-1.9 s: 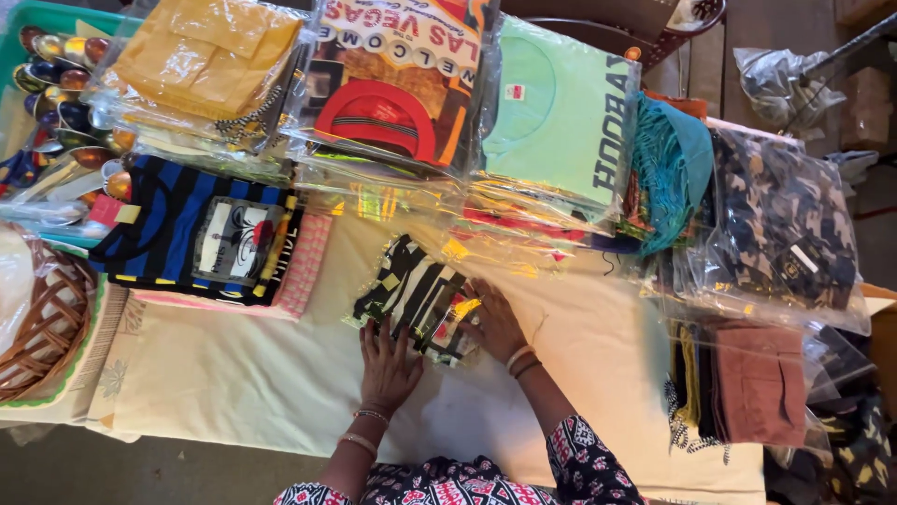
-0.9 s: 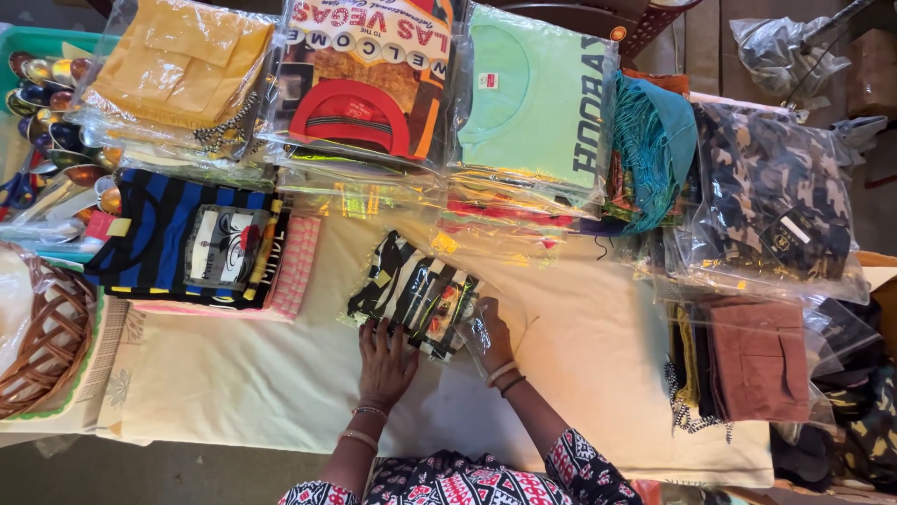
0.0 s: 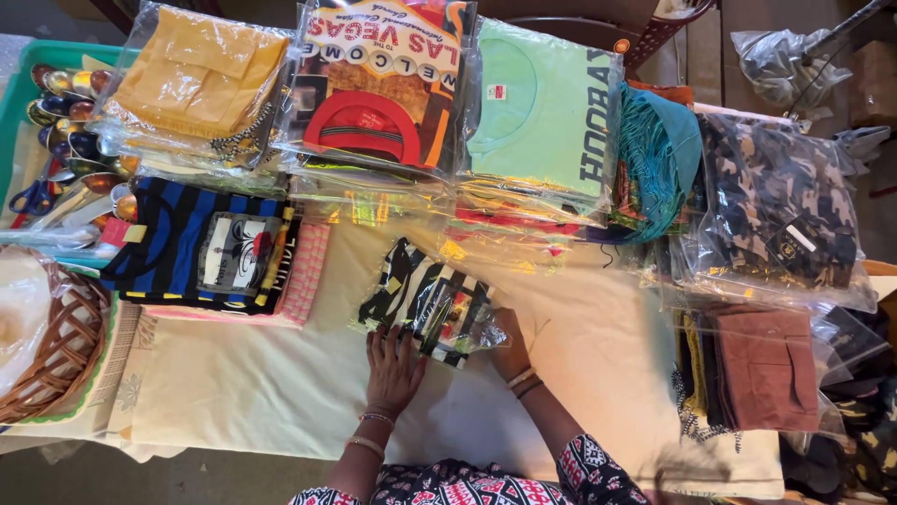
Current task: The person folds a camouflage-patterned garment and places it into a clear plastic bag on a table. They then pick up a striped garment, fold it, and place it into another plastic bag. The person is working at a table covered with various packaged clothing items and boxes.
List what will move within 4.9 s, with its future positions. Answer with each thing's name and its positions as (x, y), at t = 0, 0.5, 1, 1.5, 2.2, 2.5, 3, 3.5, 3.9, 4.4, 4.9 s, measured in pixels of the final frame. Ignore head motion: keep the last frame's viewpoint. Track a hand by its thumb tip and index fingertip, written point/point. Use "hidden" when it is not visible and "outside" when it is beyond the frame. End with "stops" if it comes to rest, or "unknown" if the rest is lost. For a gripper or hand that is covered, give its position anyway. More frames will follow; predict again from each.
left hand: (424, 359)/(407, 331) (425, 359)/(410, 332) (431, 365)/(431, 333) (436, 368)/(436, 333) stops
right hand: (478, 324)/(489, 314) (463, 357)/(469, 307) (459, 329)/(447, 309) (428, 298)/(416, 271) (412, 291)/(411, 254) (420, 293)/(410, 260) (416, 297)/(399, 256) (427, 286)/(420, 262) (416, 294)/(400, 266) (409, 293)/(387, 256) (401, 301)/(398, 269)

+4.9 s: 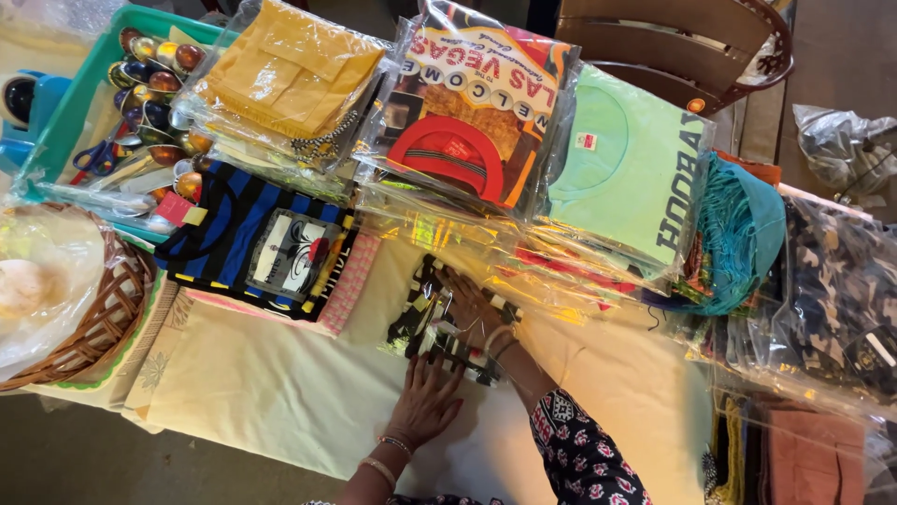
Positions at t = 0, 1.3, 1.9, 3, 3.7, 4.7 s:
black and white striped garment: (451, 320) (465, 326) (461, 371) (502, 378) stops
clear plastic bag: (462, 327) (485, 335) (474, 367) (507, 369) (497, 376) (498, 378)
left hand: (462, 401)/(461, 362) (451, 354)/(454, 319) (485, 327)/(476, 307) (487, 309)/(498, 301) (493, 298)/(489, 292) (513, 449)/(529, 412)
right hand: (433, 326)/(434, 292) (545, 411)/(571, 396) (550, 402)/(561, 393) (575, 370)/(572, 352) (559, 373)/(557, 373) (532, 368)/(542, 336)

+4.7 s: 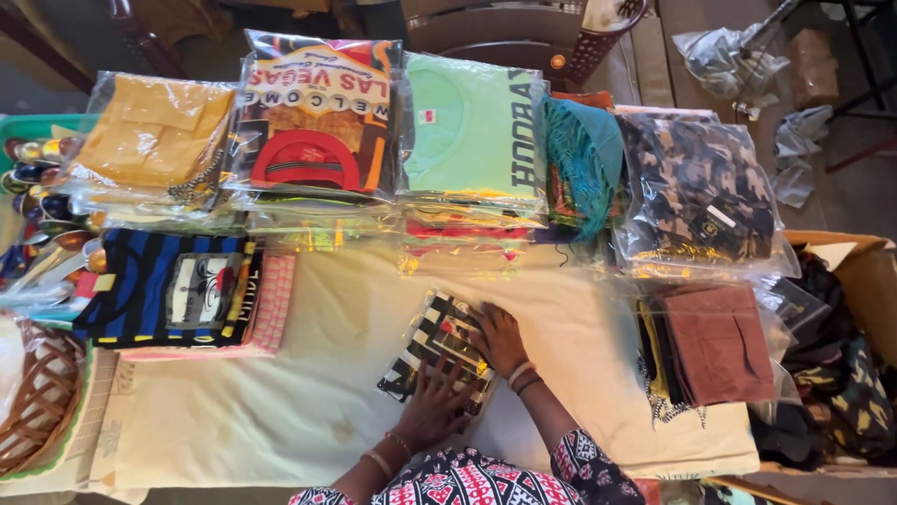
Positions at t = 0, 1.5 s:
black and white striped garment: (440, 353) (458, 385)
clear plastic bag: (440, 353) (460, 384)
left hand: (470, 413)/(476, 375) (382, 381)/(365, 361)
right hand: (470, 334)/(470, 304) (495, 380)/(492, 354)

